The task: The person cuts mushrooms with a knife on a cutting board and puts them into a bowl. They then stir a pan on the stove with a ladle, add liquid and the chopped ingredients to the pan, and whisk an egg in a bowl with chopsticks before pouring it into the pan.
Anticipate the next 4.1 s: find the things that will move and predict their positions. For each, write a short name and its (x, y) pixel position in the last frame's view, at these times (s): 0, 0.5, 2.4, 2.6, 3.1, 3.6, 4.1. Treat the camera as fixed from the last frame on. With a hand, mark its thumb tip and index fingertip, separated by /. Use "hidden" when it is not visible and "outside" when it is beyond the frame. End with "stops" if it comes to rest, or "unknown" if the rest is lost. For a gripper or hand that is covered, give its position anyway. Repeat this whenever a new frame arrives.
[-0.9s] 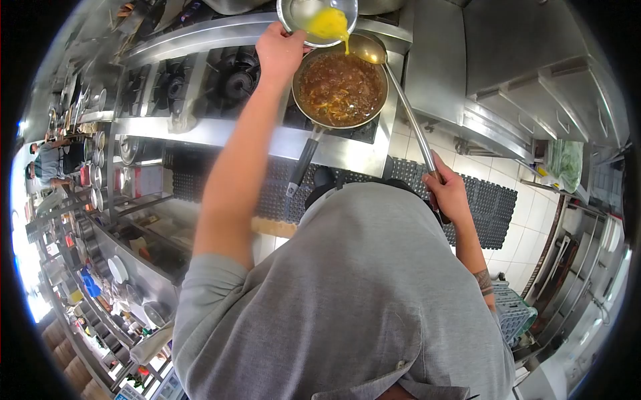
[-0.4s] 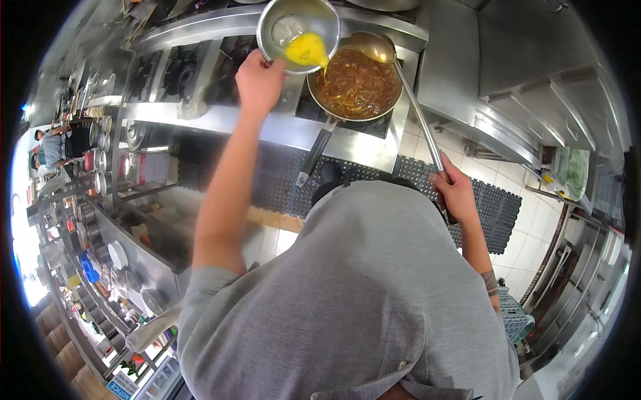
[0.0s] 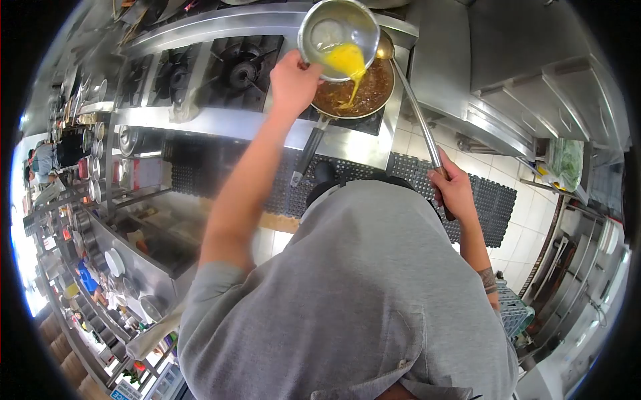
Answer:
small steel mixing bowl: (339, 39) (320, 6) (154, 291) (151, 298) stops
long-handled steel ladle: (417, 110) (422, 104) (372, 164) (352, 165) (368, 153) (394, 127) (383, 112)
left hand: (312, 64)/(311, 60) (301, 16)/(289, 21) (170, 277)/(168, 274) (165, 284)/(162, 279) (262, 193)/(252, 159) (344, 91)/(359, 46) outside/(121, 379)
right hand: (432, 173)/(437, 145) (434, 172)/(440, 144) (374, 205)/(380, 217) (349, 219)/(355, 217) (367, 226)/(374, 220) (409, 206)/(414, 201) (395, 176)/(399, 168)

